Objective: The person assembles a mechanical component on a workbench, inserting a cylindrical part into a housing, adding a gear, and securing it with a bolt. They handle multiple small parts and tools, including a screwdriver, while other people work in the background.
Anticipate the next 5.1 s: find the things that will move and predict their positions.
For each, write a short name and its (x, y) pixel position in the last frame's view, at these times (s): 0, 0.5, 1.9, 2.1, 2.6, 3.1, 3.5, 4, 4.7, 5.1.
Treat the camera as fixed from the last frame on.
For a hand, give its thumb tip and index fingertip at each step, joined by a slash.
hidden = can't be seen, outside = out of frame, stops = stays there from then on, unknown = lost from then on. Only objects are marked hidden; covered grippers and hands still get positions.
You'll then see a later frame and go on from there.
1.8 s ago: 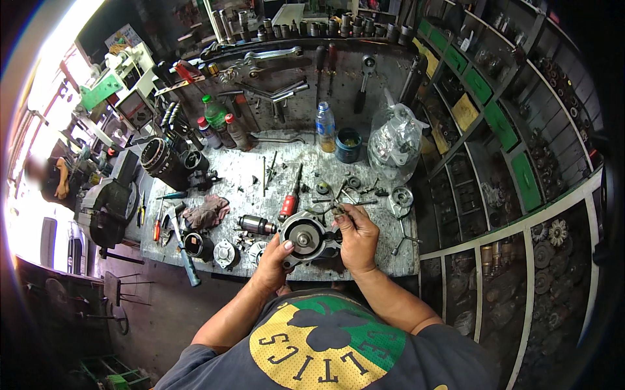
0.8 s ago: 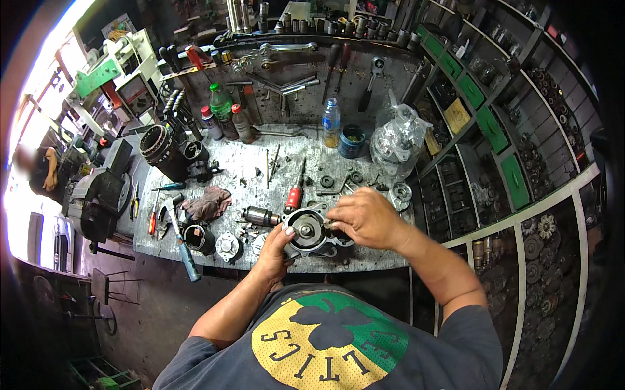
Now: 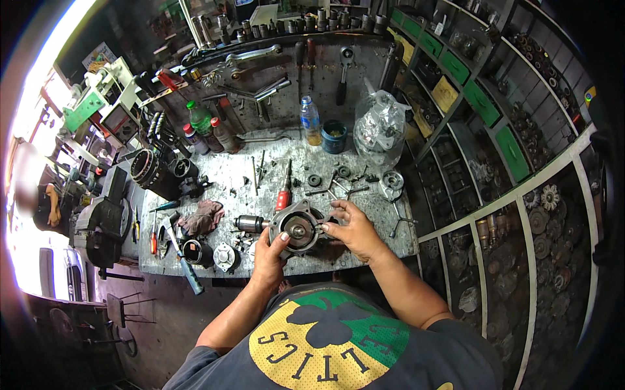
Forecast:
black forked lever: (326, 222) hidden (332, 221) (332, 221) (329, 222) hidden hidden hidden (293, 217) (301, 221)
left hand: (287, 235)/(288, 224) (289, 238)/(289, 228) (290, 243)/(270, 221) (289, 243)/(270, 222) (288, 243)/(265, 223) (280, 241)/(263, 220) (275, 195)/(274, 183) (305, 192)/(307, 189) (291, 231)/(287, 212) (290, 225)/(289, 213)
right hand: (323, 226)/(327, 210) (323, 233)/(319, 220) (335, 223)/(335, 230) (334, 224)/(335, 232) (332, 225)/(336, 232) (328, 179)/(327, 179) (311, 171)/(309, 172) (361, 202)/(362, 197) (297, 220)/(296, 214) (303, 231)/(297, 212)

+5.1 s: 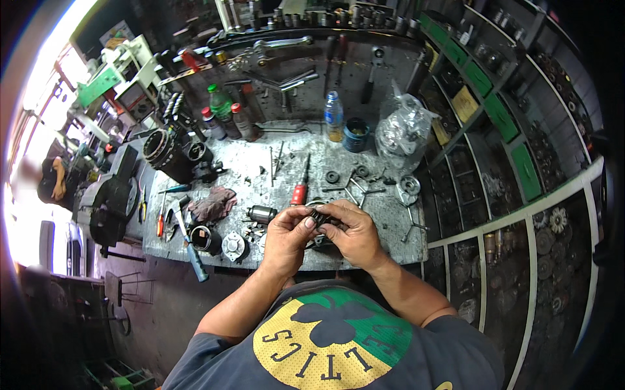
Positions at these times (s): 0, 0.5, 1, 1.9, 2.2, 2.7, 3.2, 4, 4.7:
silver metal starter housing: (318, 239) (318, 239) (322, 222) (333, 224) (332, 226) (333, 231) (334, 231) (338, 229) (321, 218)
black forked lever: (320, 218) (345, 213) (346, 219) (356, 213) (343, 216) (339, 215) (340, 215) (340, 219) (348, 221)
left hand: (309, 221)/(309, 209) (337, 219)/(340, 208) (304, 212)/(302, 197) (332, 225)/(332, 212) (327, 227)/(333, 215) (327, 227)/(332, 218) (329, 226)/(331, 217) (330, 230)/(332, 222) (255, 197)/(251, 176)
right hand: (321, 228)/(317, 208) (350, 222)/(349, 201) (346, 227)/(344, 213) (352, 213)/(354, 204) (343, 227)/(342, 215) (342, 227)/(344, 214) (343, 226)/(343, 215) (342, 222)/(341, 217) (373, 199)/(379, 184)

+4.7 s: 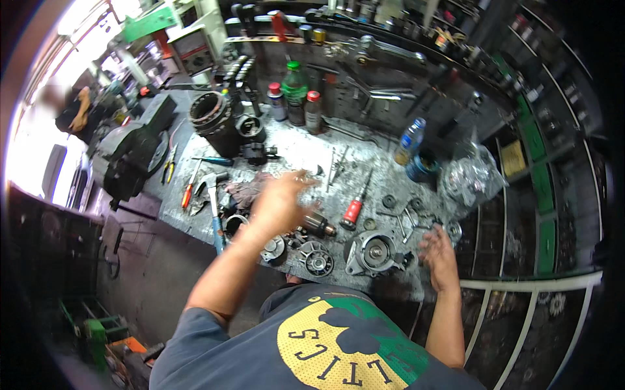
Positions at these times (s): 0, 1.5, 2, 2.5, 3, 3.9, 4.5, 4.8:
dirty reddish rag: (246, 191) (343, 246) (273, 174) (270, 191) stops
dark round gear: (416, 205) (416, 205) (416, 205) (416, 205) (420, 201) (319, 263) (318, 258) (325, 256)
small dark ring gear: (389, 202) (389, 202) (389, 202) (389, 202) (389, 202) (383, 201) (413, 206) (427, 208)
left hand: (313, 204)/(315, 181) (359, 246)/(357, 235) (277, 193)/(265, 175) (282, 232)/(275, 211) (301, 240)/(297, 220) (308, 258)/(306, 247) (310, 259)/(307, 246) (319, 259)/(314, 245)
right hand: (429, 243)/(433, 225) (366, 287)/(362, 267) (374, 206)/(383, 194) (417, 210)/(415, 194) (414, 208)/(417, 190) (377, 202)/(386, 197) (415, 208)/(422, 204) (425, 173)/(422, 159)

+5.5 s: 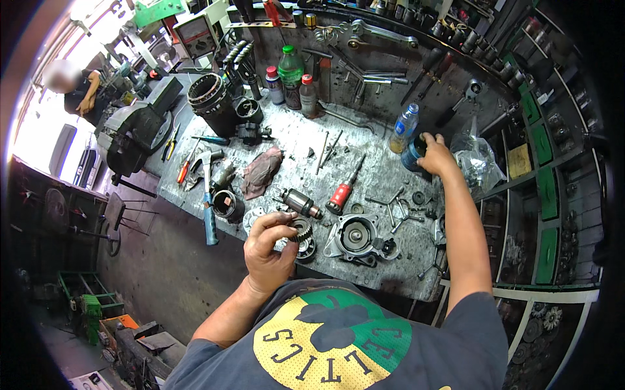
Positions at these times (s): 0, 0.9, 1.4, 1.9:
dark round gear: (299, 230) (307, 241) (305, 245) (316, 253)
left hand: (295, 240)/(294, 230) (306, 235)/(302, 224) (309, 250)/(303, 234) (311, 253)/(306, 235)
right hand: (421, 160)/(425, 133) (351, 255)/(339, 212) (335, 269)/(316, 235) (340, 268)/(312, 241)

